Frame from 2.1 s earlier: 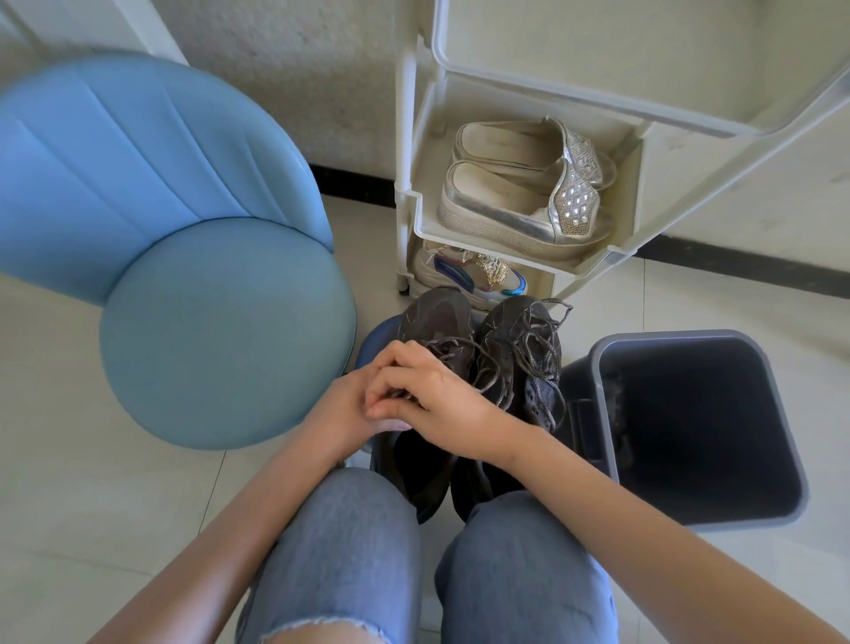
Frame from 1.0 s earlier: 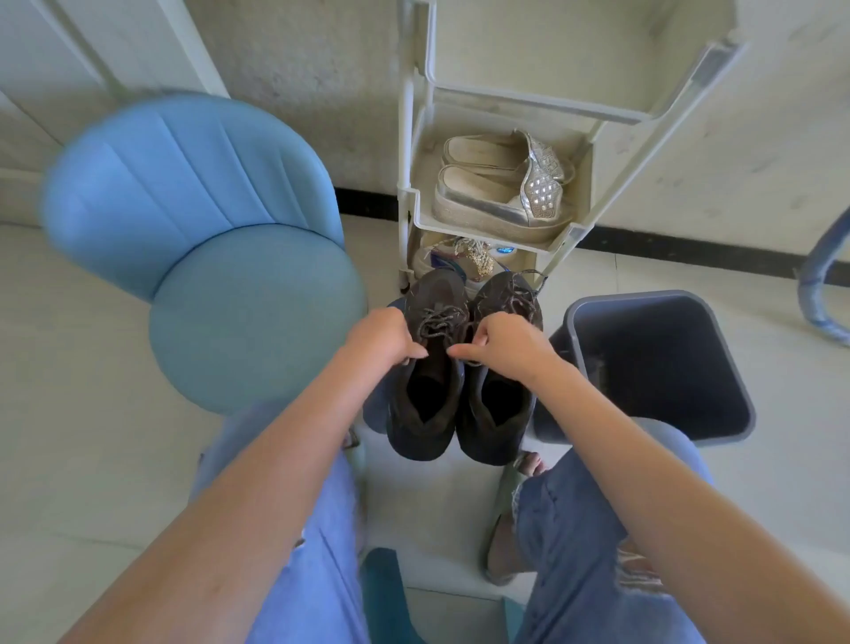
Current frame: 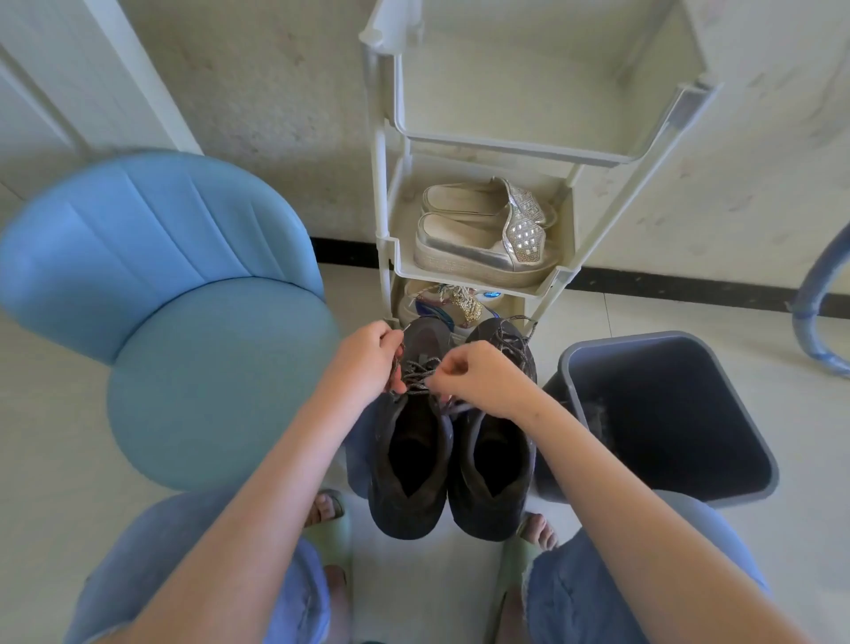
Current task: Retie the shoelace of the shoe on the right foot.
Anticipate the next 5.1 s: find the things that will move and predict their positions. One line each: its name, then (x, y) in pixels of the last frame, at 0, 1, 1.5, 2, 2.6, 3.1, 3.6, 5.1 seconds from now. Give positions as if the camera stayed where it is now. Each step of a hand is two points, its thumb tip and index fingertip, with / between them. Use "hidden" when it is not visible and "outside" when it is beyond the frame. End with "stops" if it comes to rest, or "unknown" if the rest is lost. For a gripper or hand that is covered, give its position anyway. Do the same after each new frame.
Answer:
dark grey shoelace: (420, 377) (418, 412) (421, 393) (425, 375) stops
dark grey shoelace: (513, 348) (513, 348) (513, 358) (497, 362) (537, 345) (539, 346) (523, 368) (511, 368)
left hand: (394, 327)/(397, 352) (413, 318)/(430, 316) (507, 389)/(488, 371) (491, 391)/(484, 378) (518, 307)/(524, 314) (537, 315)/(541, 320) (515, 367)/(498, 368) (507, 370)/(500, 359)
right hand: (424, 380)/(432, 388) (406, 391)/(396, 386) (508, 386)/(527, 388) (498, 381)/(508, 379) (525, 357)/(544, 354) (524, 311)/(512, 309) (523, 354)/(526, 360) (507, 364)/(522, 372)

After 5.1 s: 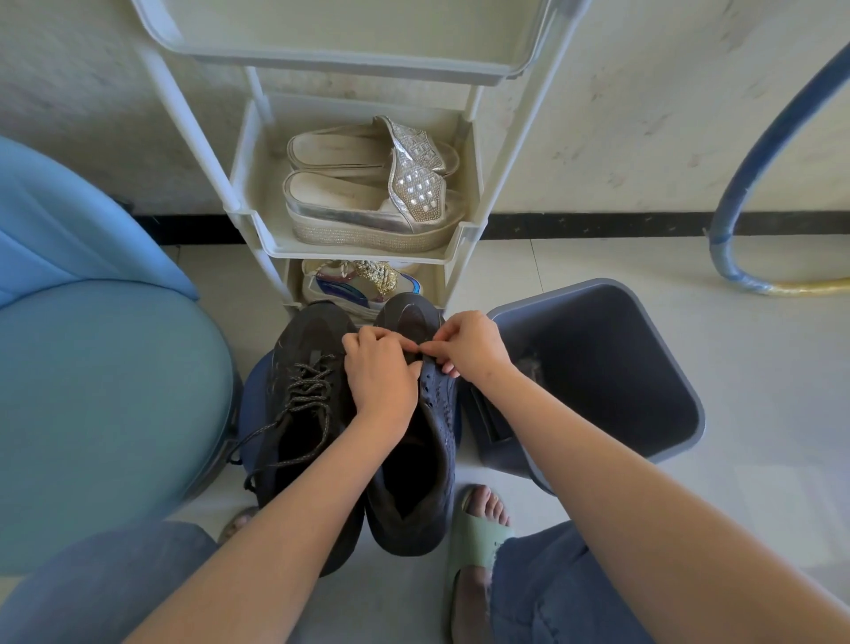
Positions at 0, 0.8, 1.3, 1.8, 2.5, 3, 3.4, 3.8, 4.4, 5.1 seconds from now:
dark grey shoelace: (422, 351) (421, 359) (435, 353) (432, 349) (405, 328) (400, 333) (413, 337) (415, 334) (388, 316) (401, 349)
left hand: (418, 354)/(410, 341) (414, 354)/(414, 347) (414, 355)/(410, 344) (413, 336)/(400, 324) (414, 344)/(398, 324) (346, 283)/(374, 306) (428, 353)/(408, 353) (405, 348)/(405, 353) (341, 242)/(356, 249) (402, 307)/(368, 296)
right hand: (418, 346)/(434, 354) (426, 353)/(443, 357) (435, 350)/(440, 356) (424, 356)/(417, 331) (384, 280)/(386, 283) (417, 379)/(414, 311) (422, 372)/(412, 318) (421, 372)/(413, 314) (418, 369)/(411, 312) (407, 358)/(401, 341)

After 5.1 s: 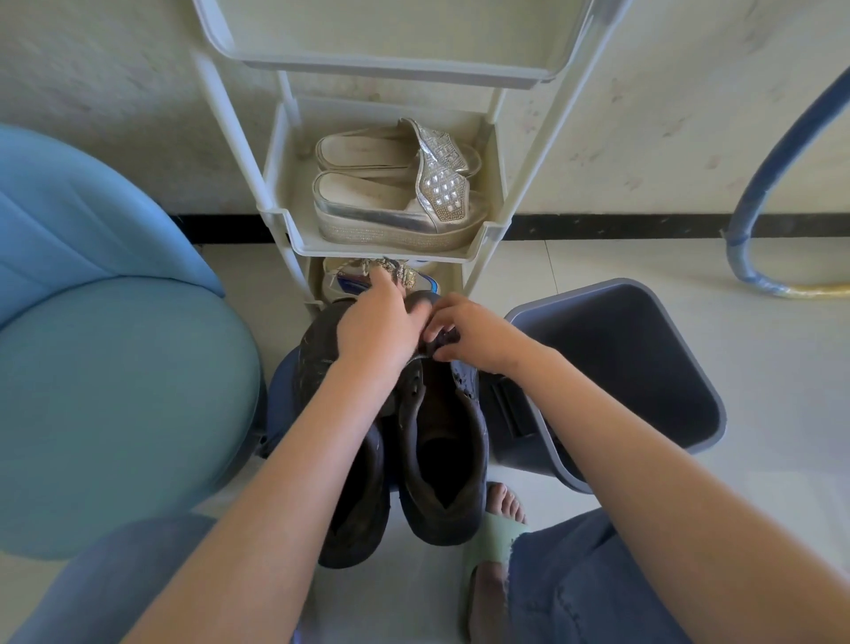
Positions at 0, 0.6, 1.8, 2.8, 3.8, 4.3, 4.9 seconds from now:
dark grey shoelace: (428, 345) (441, 332) (451, 277) (486, 303) (521, 274) (531, 299) (527, 296)
left hand: (429, 305)/(396, 294) (435, 337)/(428, 359) (447, 286)/(458, 306) (480, 316)/(457, 299) (421, 328)/(423, 325) (418, 344)/(424, 333) (404, 340)/(421, 330)
right hand: (432, 355)/(425, 338) (444, 352)/(440, 320) (487, 225)/(463, 236) (460, 246)/(456, 245) (451, 335)/(446, 334) (447, 340)/(443, 342) (450, 342)/(446, 343)

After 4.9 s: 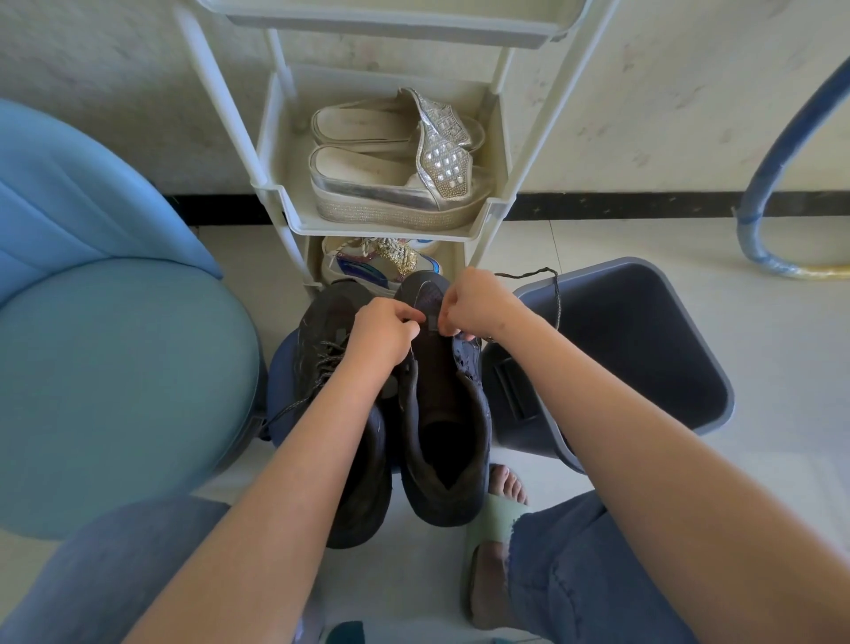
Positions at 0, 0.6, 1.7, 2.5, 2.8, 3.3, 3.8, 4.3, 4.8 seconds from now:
dark grey shoelace: (531, 275) (535, 273) (534, 272) (532, 269) (430, 295) (427, 325) stops
left hand: (405, 321)/(422, 311) (401, 317)/(423, 313) (412, 324)/(398, 303) (416, 328)/(397, 301) (424, 333)/(403, 312) (409, 325)/(409, 328) (406, 324)/(406, 323) (405, 322)/(401, 313) (421, 337)/(406, 327)
right hand: (452, 324)/(448, 324) (456, 318)/(447, 318) (450, 319)/(438, 301) (417, 309)/(416, 307) (412, 248)/(411, 248) (424, 331)/(424, 327) (431, 321)/(428, 324) (421, 328)/(417, 331) (431, 339)/(423, 339)

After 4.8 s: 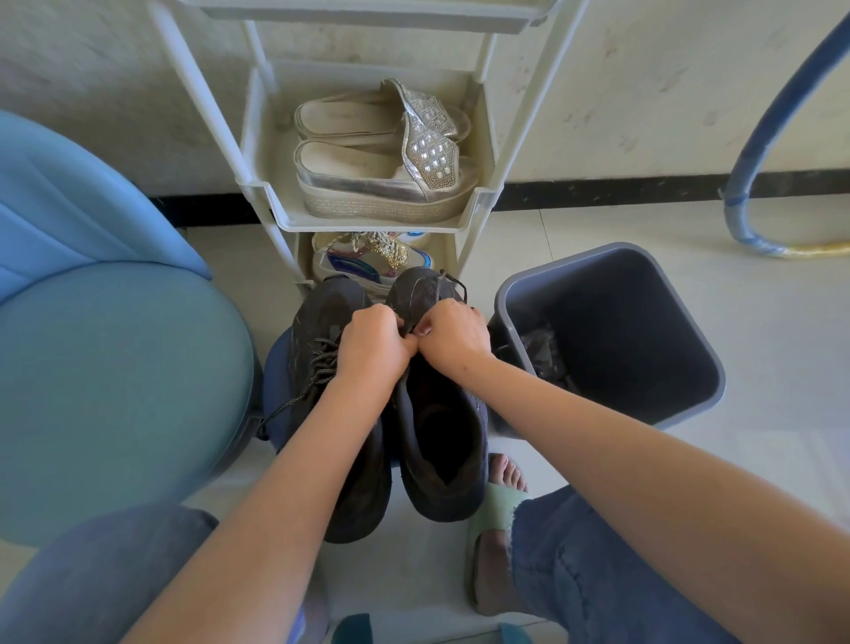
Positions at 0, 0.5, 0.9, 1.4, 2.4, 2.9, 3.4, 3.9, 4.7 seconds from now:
left hand: (414, 330)/(399, 320) (416, 332)/(398, 320) (427, 355)/(415, 350) (430, 348)/(399, 317) (400, 324)/(403, 316) (401, 325)/(404, 316) (398, 323)/(401, 316) (406, 326)/(406, 317) (385, 287)/(389, 293)
right hand: (424, 332)/(417, 332) (426, 332)/(416, 337) (428, 336)/(416, 335) (427, 332)/(422, 336) (422, 333)/(416, 339) (421, 331)/(423, 339) (422, 329)/(419, 338) (419, 332)/(413, 336) (453, 297)/(432, 291)

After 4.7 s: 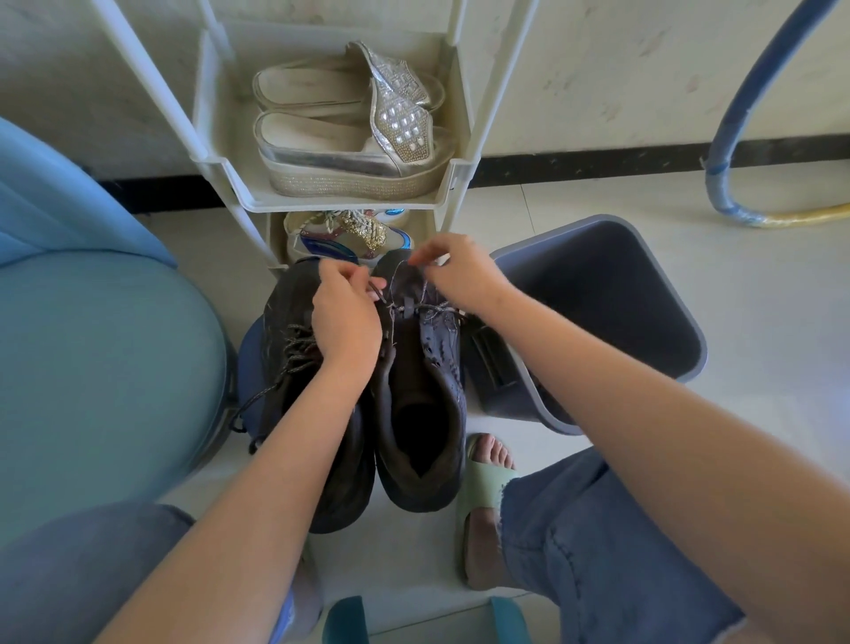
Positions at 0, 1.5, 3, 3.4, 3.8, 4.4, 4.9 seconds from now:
dark grey shoelace: (405, 292) (408, 311) (336, 297) (324, 295) (387, 325) (395, 315) (390, 318)
left hand: (360, 268)/(364, 274) (363, 298)/(353, 301) (208, 221)/(236, 232) (179, 227)/(211, 241) (333, 291)/(331, 275) (341, 313)/(336, 314) (354, 308)/(342, 313)
right hand: (432, 276)/(409, 271) (429, 350)/(458, 322) (433, 356)/(420, 300) (424, 344)/(421, 318) (408, 325)/(407, 321) (431, 308)/(434, 299) (410, 302)/(429, 327)

